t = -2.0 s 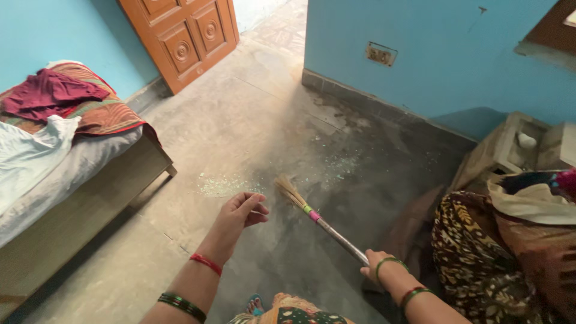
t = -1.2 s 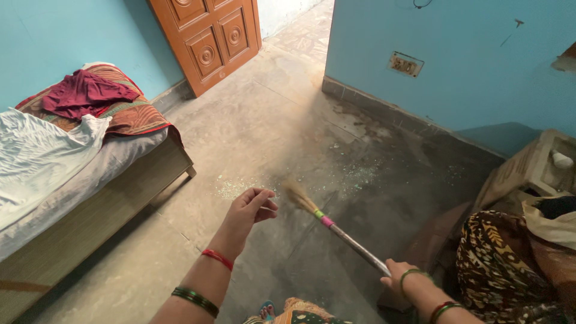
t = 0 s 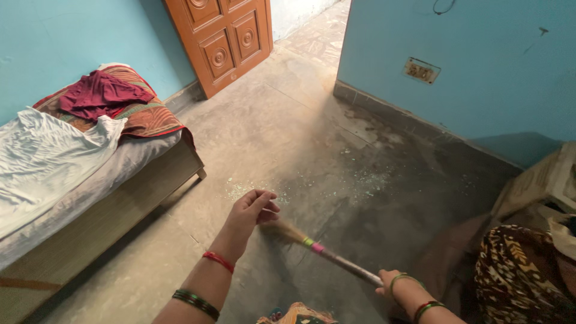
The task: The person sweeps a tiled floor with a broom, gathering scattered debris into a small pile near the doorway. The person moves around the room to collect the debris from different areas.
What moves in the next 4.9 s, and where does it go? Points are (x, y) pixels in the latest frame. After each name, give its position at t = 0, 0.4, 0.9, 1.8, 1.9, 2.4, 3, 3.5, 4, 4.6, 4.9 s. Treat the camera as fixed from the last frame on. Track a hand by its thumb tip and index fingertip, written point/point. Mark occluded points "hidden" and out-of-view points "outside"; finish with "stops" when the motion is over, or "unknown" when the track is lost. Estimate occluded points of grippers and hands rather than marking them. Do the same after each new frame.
grass broom with pink handle: (330, 256) (322, 237) (326, 238) (302, 225) (293, 226) (267, 231) (268, 231) (251, 221) (248, 219) (218, 226) (209, 215)
scattered pale green debris: (344, 186) (341, 184) (332, 183) (314, 177) (311, 175) (306, 174) (312, 174) (303, 174) (288, 173) (265, 169) (253, 169)
left hand: (266, 194)/(274, 200) (263, 189)/(271, 195) (232, 187)/(241, 193) (191, 199)/(203, 202) (193, 200)/(206, 202) (177, 221)/(190, 223) (199, 219)/(211, 220) (170, 240)/(184, 240) (126, 234)/(143, 236) (92, 224)/(109, 225) (91, 227)/(109, 229)
right hand: (377, 291)/(381, 281) (369, 282)/(373, 268) (361, 279)/(367, 268) (333, 265)/(339, 258) (327, 264)/(326, 255) (282, 240)/(284, 240) (287, 234)/(289, 238) (264, 235)/(266, 235) (259, 235)/(264, 230) (231, 236)/(235, 237) (219, 237)/(227, 225)

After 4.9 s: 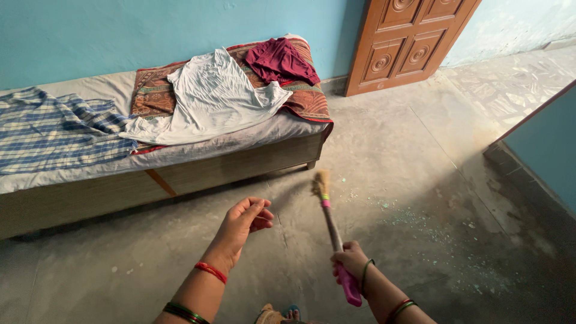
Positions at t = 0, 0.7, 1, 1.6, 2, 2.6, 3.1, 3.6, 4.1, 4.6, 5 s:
grass broom with pink handle: (332, 229) (324, 226) (289, 223) (311, 201) (322, 221) (340, 206) (345, 213) (359, 225) (373, 250) (376, 267) (395, 280)
scattered pale green debris: (419, 225) (414, 217) (411, 208) (411, 208) (411, 208) (411, 208) (426, 213) (428, 213) (435, 226) (452, 232) (468, 248)
left hand: (260, 201)/(268, 207) (249, 195)/(257, 200) (246, 193)/(254, 199) (229, 207)/(238, 213) (264, 193)/(271, 199) (263, 196)/(271, 203) (277, 191)/(284, 202) (283, 196)/(289, 206) (296, 194)/(302, 203) (327, 200)/(332, 208) (358, 221)/(362, 229)
right hand: (334, 258)/(341, 247) (322, 254)/(330, 243) (300, 239)/(301, 230) (314, 212)/(314, 215) (335, 242)/(334, 239) (346, 231)/(351, 220) (347, 239)/(354, 229) (356, 259)/(365, 249) (372, 286)/(380, 278) (389, 311)/(391, 295) outside/(414, 318)

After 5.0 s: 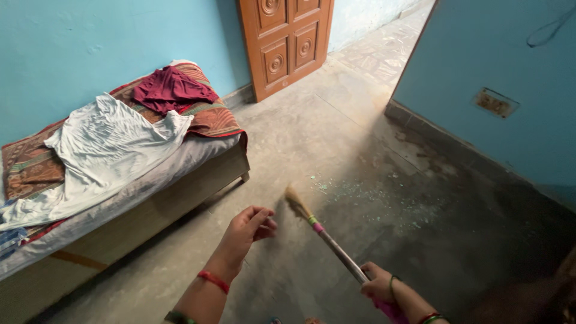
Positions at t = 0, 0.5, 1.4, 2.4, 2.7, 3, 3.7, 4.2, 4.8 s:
grass broom with pink handle: (335, 248) (373, 257) (310, 249) (338, 271) (312, 268) (303, 247) (342, 257) (382, 296) (426, 310)
scattered pale green debris: (363, 193) (392, 210) (342, 188) (316, 173) (316, 173) (316, 173) (347, 179) (382, 186) (416, 195)
left hand: (264, 209)/(273, 214) (297, 224)/(304, 230) (237, 180)/(245, 187) (233, 175)/(240, 181) (234, 174)/(241, 181) (243, 166)/(249, 172) (269, 171)/(275, 178) (323, 182)/(326, 190) (372, 199)/(375, 207)
right hand: (364, 290)/(360, 272) (375, 299)/(379, 293) (310, 288)/(318, 281) (327, 303)/(339, 302) (305, 293)/(316, 290) (313, 316)/(317, 295) (354, 312)/(369, 315) outside outside

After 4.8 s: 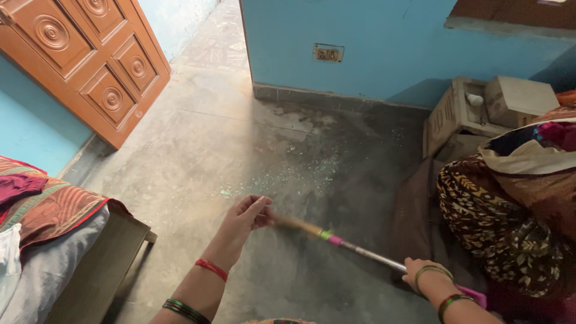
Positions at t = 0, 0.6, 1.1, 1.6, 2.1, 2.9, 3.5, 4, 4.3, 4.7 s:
grass broom with pink handle: (360, 251) (371, 244) (339, 220) (300, 204) (301, 223) (302, 208) (330, 226) (357, 212) (339, 213) (368, 197)
scattered pale green debris: (295, 175) (309, 154) (290, 138) (280, 128) (277, 135) (280, 131) (286, 129) (293, 123) (300, 120) (304, 113)
left hand: (262, 199)/(270, 204) (287, 161)/(294, 169) (264, 143)/(271, 151) (253, 138)/(261, 147) (245, 139)/(252, 148) (246, 137)/(253, 145) (254, 138)/(261, 146) (272, 127)/(278, 136) (281, 123)/(287, 133) (301, 118)/(307, 126)
right hand: (403, 275)/(409, 270) (409, 276)/(418, 273) (323, 225)/(325, 232) (294, 228)/(296, 234) (286, 239)/(290, 240) (295, 229)/(303, 229) (313, 245)/(330, 239) (340, 226)/(351, 227) (331, 229)/(342, 227) (355, 212)/(366, 212)

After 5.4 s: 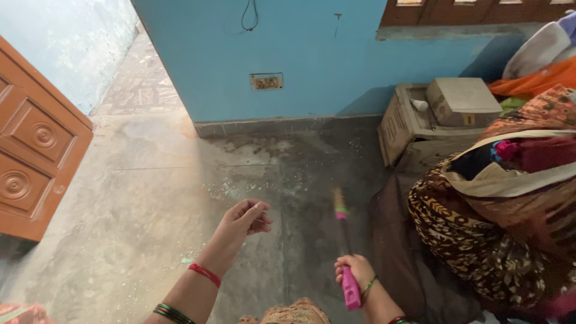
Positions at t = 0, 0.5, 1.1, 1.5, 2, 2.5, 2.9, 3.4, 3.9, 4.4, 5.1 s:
grass broom with pink handle: (344, 240) (328, 233) (323, 245) (321, 233) (325, 234) (358, 239) (333, 236) (333, 212) (317, 209) (338, 217) (338, 199)
scattered pale green debris: (255, 189) (244, 189) (242, 187) (237, 186) (231, 187) (237, 189) (228, 188) (223, 192) stops
left hand: (258, 204)/(267, 209) (261, 204)/(269, 209) (269, 202)/(276, 207) (265, 205)/(272, 210) (268, 199)/(276, 203) (286, 199)/(293, 203) (276, 191)/(284, 195) (267, 151)/(273, 157) (262, 142)/(268, 150) (259, 140)/(265, 147) (263, 130)/(269, 137)
right hand: (340, 258)/(342, 260) (337, 257)/(339, 256) (322, 264)/(324, 267) (322, 258)/(326, 254) (348, 263)/(339, 243) (384, 259)/(377, 248) (357, 260)/(353, 240) (332, 229)/(336, 229) (310, 221)/(311, 225) (323, 225)/(322, 228) (327, 205)/(327, 208)

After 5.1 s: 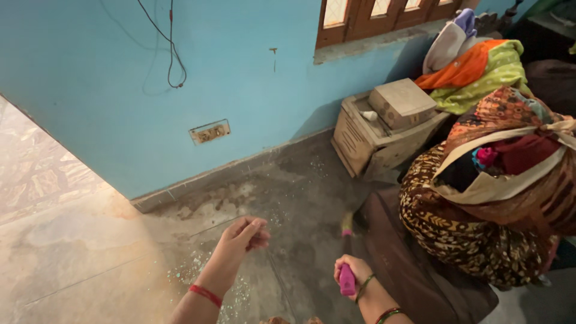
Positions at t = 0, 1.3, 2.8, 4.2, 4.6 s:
grass broom with pink handle: (347, 249) (361, 195) (354, 164) (359, 149) (341, 163)
scattered pale green debris: (191, 268) (191, 268) (191, 268) (191, 268) (268, 192)
left hand: (255, 222)/(264, 225) (310, 154)/(317, 158) (297, 99)/(303, 107) (285, 91)/(292, 97) (281, 91)/(287, 98)
right hand: (337, 260)/(339, 264) (367, 213)/(368, 210) (351, 173)/(357, 173) (368, 164)/(367, 161) (369, 181)/(357, 169)

